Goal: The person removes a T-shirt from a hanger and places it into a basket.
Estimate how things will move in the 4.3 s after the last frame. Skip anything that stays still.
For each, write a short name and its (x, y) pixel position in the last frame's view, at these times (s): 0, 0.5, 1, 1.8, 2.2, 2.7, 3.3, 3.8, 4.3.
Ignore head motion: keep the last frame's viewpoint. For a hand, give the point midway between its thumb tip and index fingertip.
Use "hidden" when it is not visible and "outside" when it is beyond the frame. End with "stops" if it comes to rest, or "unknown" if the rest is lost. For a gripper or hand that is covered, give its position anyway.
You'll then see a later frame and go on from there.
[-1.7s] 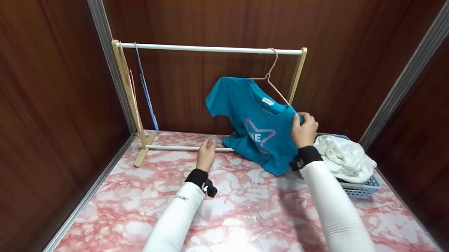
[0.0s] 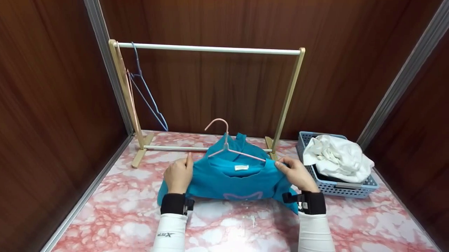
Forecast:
teal T-shirt: (232, 182) (228, 188) (228, 187) (230, 186) (230, 186) (229, 186) (230, 181) (229, 181) (231, 164)
pink hanger: (227, 148) (228, 156) (245, 169) (253, 171) (252, 170) (254, 154) (303, 122) (307, 158) (288, 161)
left hand: (192, 161) (196, 168) (208, 170) (193, 168) (191, 168) (190, 171) (195, 175) (200, 174) (243, 174)
right hand: (279, 163) (273, 162) (242, 168) (258, 170) (264, 169) (272, 158) (315, 151) (315, 155) (282, 159)

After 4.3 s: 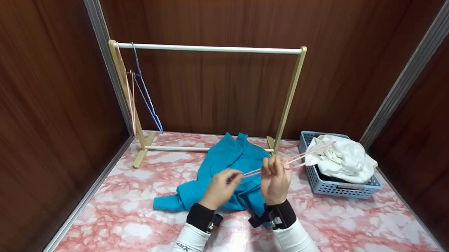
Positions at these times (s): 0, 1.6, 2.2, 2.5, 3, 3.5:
teal T-shirt: (232, 165) hidden (250, 179) (246, 180) (245, 180) (254, 177)
pink hanger: (289, 162) (201, 130) (191, 122) (189, 111) (172, 79) (158, 67)
left hand: (244, 174) (188, 165) (188, 161) (191, 148) (180, 117) (169, 99)

